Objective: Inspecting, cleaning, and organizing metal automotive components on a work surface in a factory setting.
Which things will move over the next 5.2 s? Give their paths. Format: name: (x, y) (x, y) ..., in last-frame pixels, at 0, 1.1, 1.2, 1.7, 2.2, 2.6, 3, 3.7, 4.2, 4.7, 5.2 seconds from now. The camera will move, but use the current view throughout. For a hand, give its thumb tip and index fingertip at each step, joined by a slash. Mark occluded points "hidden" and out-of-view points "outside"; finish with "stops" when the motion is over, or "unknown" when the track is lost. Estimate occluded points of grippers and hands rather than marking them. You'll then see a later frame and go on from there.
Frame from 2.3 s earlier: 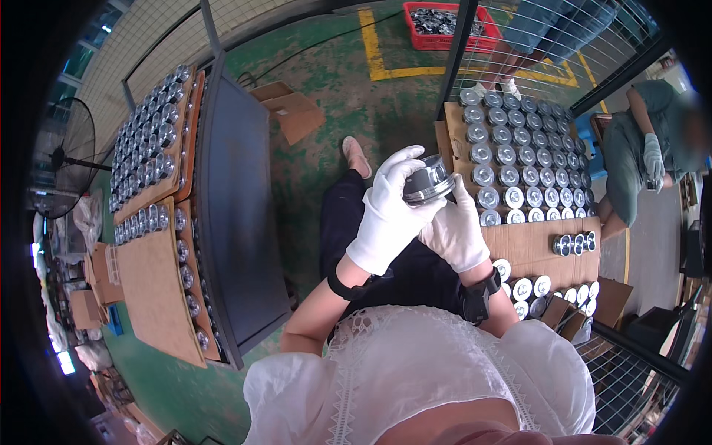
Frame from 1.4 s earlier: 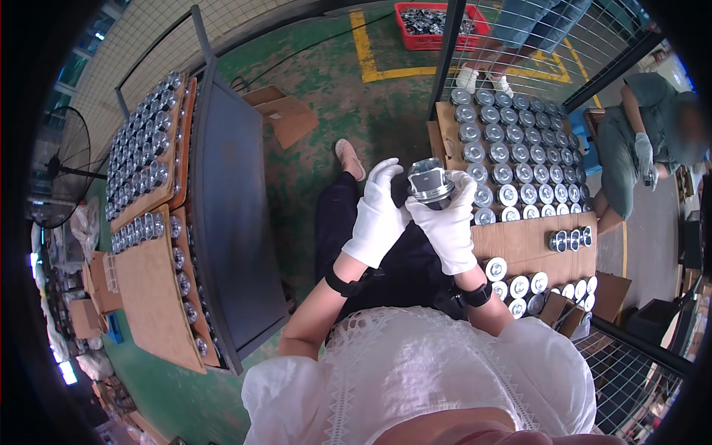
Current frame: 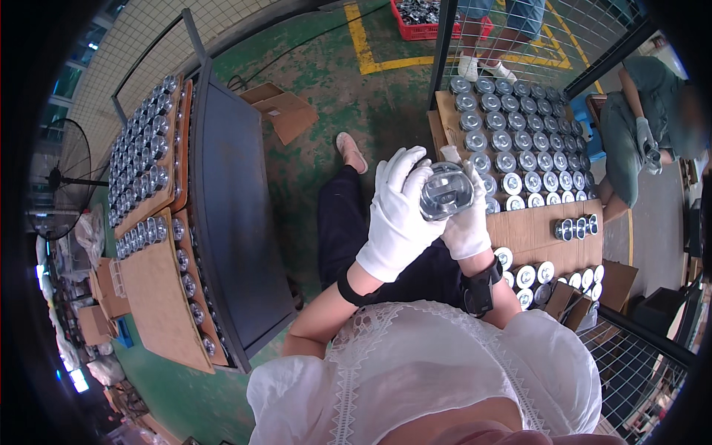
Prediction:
silver metal piston: (446, 191) (541, 233) (542, 232) (549, 232) stops
silver metal piston: (503, 258) (503, 258) (503, 258) (502, 254) (432, 170) (375, 157) (402, 175) (396, 177) (395, 177) (399, 179) (415, 172)
left hand: (441, 208)/(429, 170) (414, 207)/(409, 177) (415, 209)/(410, 182) (421, 211)/(418, 189) (433, 184)/(421, 173) (364, 166)/(362, 154) (416, 194)/(402, 159) (416, 186)/(393, 155) (414, 193)/(392, 161) (413, 191)/(395, 162) (405, 187)/(393, 161)
right hand: (470, 166)/(442, 151) (526, 241)/(535, 240) (529, 235)/(536, 242) (487, 260)/(497, 238) (436, 189)/(437, 138) (414, 179)/(413, 156) (425, 168)/(399, 164) (421, 180)/(435, 154) (447, 158)/(394, 166) (438, 163)/(389, 168) (411, 188)/(440, 154)

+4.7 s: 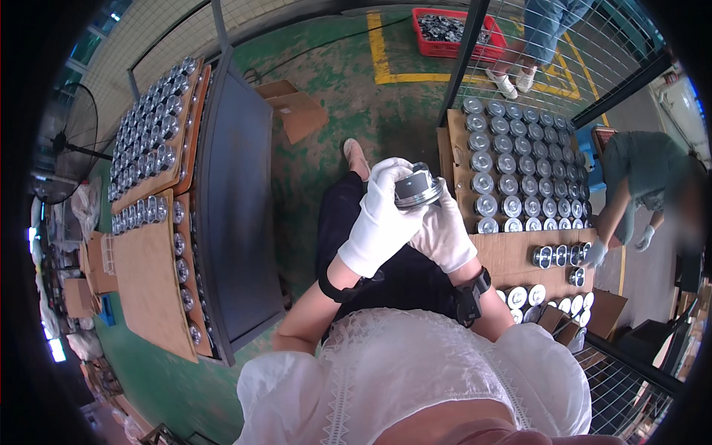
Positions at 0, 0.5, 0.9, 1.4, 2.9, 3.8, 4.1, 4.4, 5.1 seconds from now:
silver metal piston: (417, 187) (431, 182) (430, 185) (432, 182) (519, 248) (527, 255) stops
silver metal piston: (479, 302) (479, 302) (479, 302) (479, 302) (479, 302) (484, 299) (469, 226) (422, 177) (413, 172)
left hand: (422, 202)/(409, 171) (414, 197)/(406, 170) (413, 198)/(411, 172) (398, 182)/(402, 169) (419, 218)/(421, 180) (428, 229)/(429, 203) (446, 246)/(451, 205) (426, 201)/(406, 172) (399, 182)/(396, 169)
right hand: (447, 178)/(400, 177) (420, 199)/(451, 169) (411, 207)/(453, 178) (421, 193)/(448, 175) (518, 249)/(519, 248) (481, 301)/(490, 284) (475, 230)/(485, 210) (462, 171)/(436, 168) (454, 178)/(432, 172)

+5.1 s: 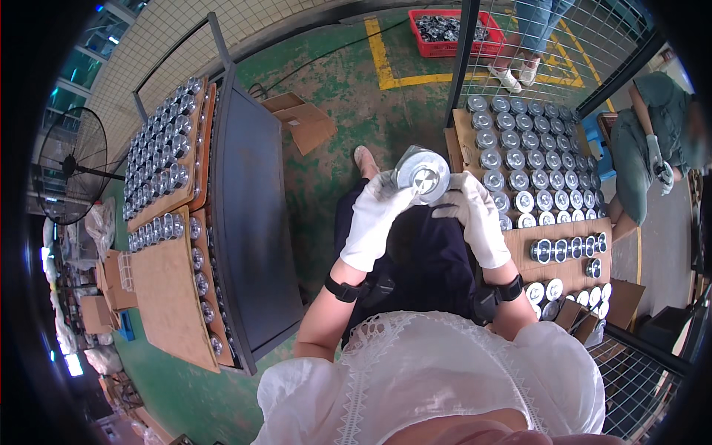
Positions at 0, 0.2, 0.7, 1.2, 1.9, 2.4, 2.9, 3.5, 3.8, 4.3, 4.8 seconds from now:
silver metal piston: (423, 175) (422, 200) (431, 179) (437, 186) (435, 184) (425, 188) (436, 181) (445, 185) (454, 199) (459, 204) (464, 204)
left hand: (408, 186)/(404, 173) (412, 195)/(400, 186) (427, 196)/(415, 188) (443, 204)/(425, 177) (421, 204)/(415, 173) (432, 202)/(414, 174) (428, 204)/(415, 174) (412, 186)/(413, 173) (459, 219)/(437, 185) (458, 223)/(448, 189) (453, 220)/(454, 192)
right hand: (461, 178)/(440, 173) (454, 184)/(443, 164) (446, 186)/(444, 169) (459, 183)/(429, 177) (460, 191)/(453, 171) (448, 190)/(442, 176) (453, 190)/(449, 170) (427, 202)/(464, 174) (470, 185)/(449, 180) (489, 185)/(467, 178) (486, 190)/(453, 180)

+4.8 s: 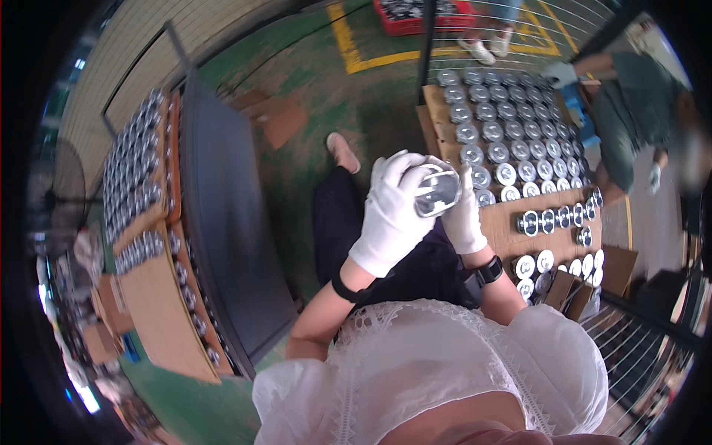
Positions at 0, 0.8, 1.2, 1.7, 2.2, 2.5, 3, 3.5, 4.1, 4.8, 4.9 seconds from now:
silver metal piston: (436, 189) (509, 224) stops
silver metal piston: (524, 266) (524, 266) (525, 266) (514, 236) (385, 198) (364, 193) (375, 164) (370, 204) (384, 175) (400, 180) (399, 176)
left hand: (429, 203)/(427, 174) (421, 220)/(417, 194) (421, 219)/(415, 196) (428, 239)/(430, 202) (366, 213)/(338, 176) (350, 203)/(329, 171) (351, 175)/(363, 161) (366, 184)/(369, 183) (383, 196)/(377, 185) (414, 199)/(394, 170) (409, 197)/(389, 168)
right hand: (462, 168)/(426, 161) (503, 231)/(506, 231) (515, 258)/(525, 255) (487, 226)/(506, 213) (399, 170)/(360, 153) (403, 166)/(354, 177) (436, 171)/(415, 164) (417, 177)/(406, 150) (412, 175)/(411, 163) (432, 166)/(399, 165) (438, 160)/(399, 160)

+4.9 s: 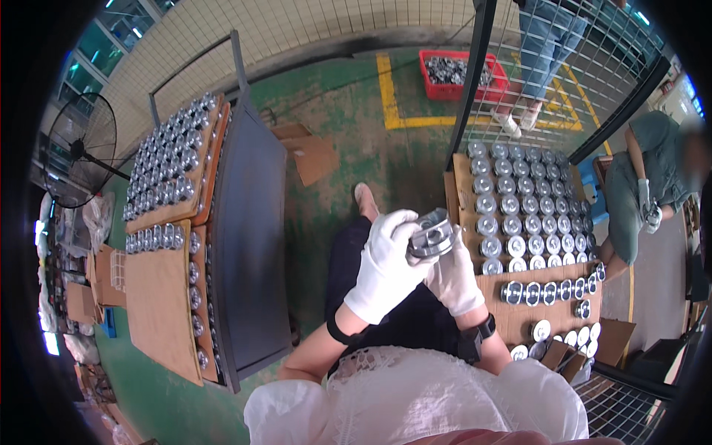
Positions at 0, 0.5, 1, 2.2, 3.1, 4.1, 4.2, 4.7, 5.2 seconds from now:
silver metal piston: (431, 234) (422, 238) (409, 240) (432, 240) (444, 234) (439, 234) (444, 239) (503, 257) (470, 254)
left hand: (429, 254)/(418, 226) (426, 252)/(414, 219) (423, 255)/(405, 226) (415, 253)/(410, 225) (400, 242)/(400, 226) (436, 239)/(420, 214) (431, 226)/(419, 205) (455, 270)/(454, 235) (451, 264)/(455, 236)
right hand: (458, 226)/(426, 220) (439, 241)/(448, 220) (455, 226)/(406, 229) (418, 254)/(454, 228) (416, 245)/(457, 229) (417, 250)/(454, 233) (414, 251)/(451, 234) (482, 233)/(469, 235) (461, 251)/(453, 235)

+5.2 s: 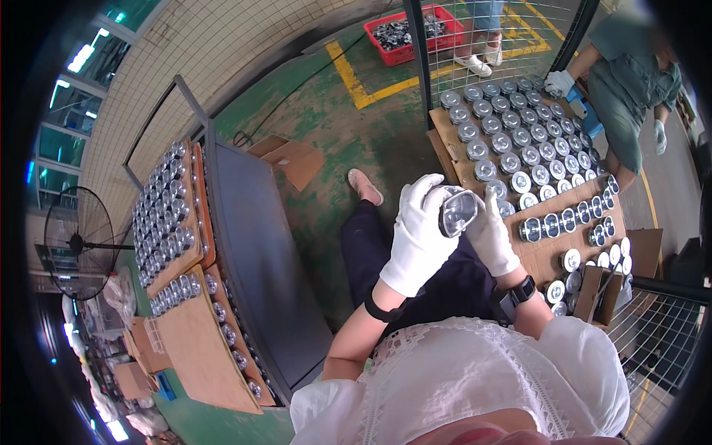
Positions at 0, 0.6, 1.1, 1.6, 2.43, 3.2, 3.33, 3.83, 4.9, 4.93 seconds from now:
silver metal piston: (458, 210) (552, 256) (517, 254) (531, 259) stops
silver metal piston: (571, 260) (571, 260) (571, 260) (571, 260) (554, 230) (370, 193) (381, 192) (412, 202) stops
left hand: (454, 222)/(448, 193) (432, 241)/(420, 213) (428, 249)/(419, 224) (438, 249)/(430, 224) (446, 252)/(436, 218) (360, 204)/(359, 191) (390, 208)/(370, 191) (413, 223)/(392, 197) (428, 214)/(401, 190) (426, 215)/(400, 190)
right hand: (461, 205)/(449, 192) (547, 257)/(545, 258) (512, 254)/(510, 254) (543, 258)/(557, 258) (541, 234)/(571, 215) (410, 217)/(412, 184) (428, 192)/(400, 194) (437, 185)/(410, 188) (448, 182)/(401, 195) (448, 181)/(402, 194)

